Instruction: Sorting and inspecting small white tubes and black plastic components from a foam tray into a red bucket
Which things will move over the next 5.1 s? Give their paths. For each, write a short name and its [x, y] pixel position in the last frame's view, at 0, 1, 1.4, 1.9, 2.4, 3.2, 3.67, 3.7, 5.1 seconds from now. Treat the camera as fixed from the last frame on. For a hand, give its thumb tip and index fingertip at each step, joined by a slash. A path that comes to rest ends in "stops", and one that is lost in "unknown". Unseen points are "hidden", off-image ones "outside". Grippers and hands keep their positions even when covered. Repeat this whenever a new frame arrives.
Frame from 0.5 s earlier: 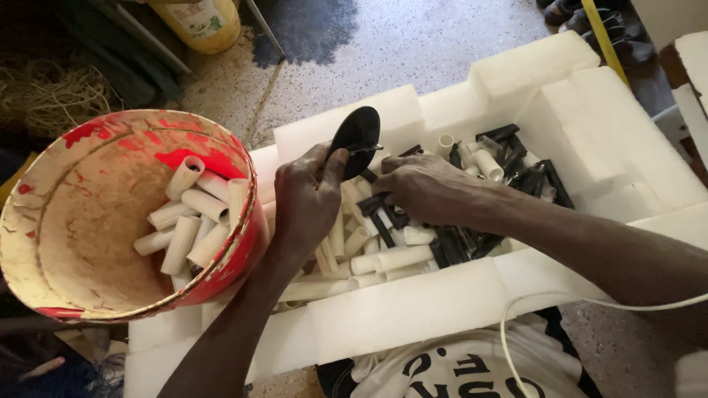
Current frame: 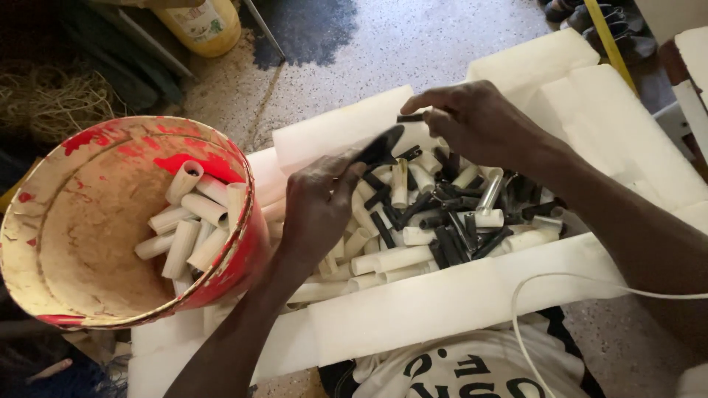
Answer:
black round disc with metal shaft: [378, 146] [452, 172] stops
short black plastic tube: [412, 118] hidden hidden hidden [402, 140] [394, 174] [403, 129] [401, 133] hidden
short white tube: hidden hidden hidden hidden [365, 156] [380, 170] [381, 167] [381, 167] [148, 159]
left hand: [359, 165]/[366, 152] [346, 186]/[353, 172] [375, 187]/[380, 165] [379, 198]/[377, 186] [359, 172]/[363, 143] [385, 175]/[385, 141] [385, 177]/[388, 151] [386, 178]/[390, 150] [181, 183]/[152, 119]
right hand: [429, 120]/[406, 112] [460, 134]/[443, 140] [420, 140]/[424, 136] [412, 154]/[412, 146] [414, 145]/[407, 134] [391, 150]/[391, 152] [414, 109]/[414, 120] [413, 114]/[410, 126] [425, 166]/[436, 176]

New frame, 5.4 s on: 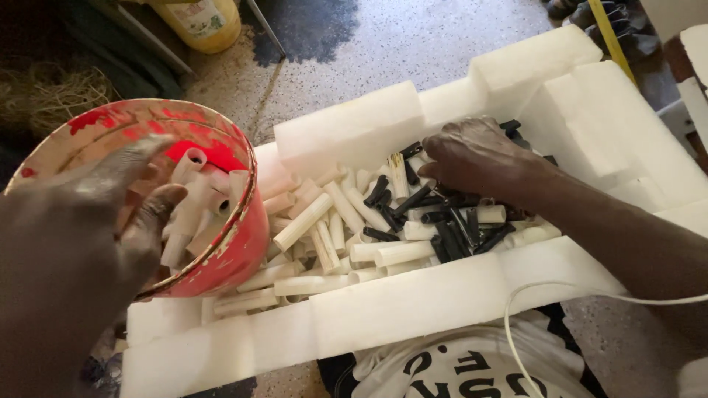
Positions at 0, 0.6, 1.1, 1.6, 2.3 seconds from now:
left hand: [167, 192]/[161, 129] [372, 188]/[386, 168] [369, 166]/[375, 139] [356, 156]/[350, 111] [363, 157]/[354, 121]
right hand: [422, 170]/[451, 171] [408, 181]/[404, 164] [424, 140]/[414, 136] [399, 178]/[391, 180] [407, 197]/[406, 197]

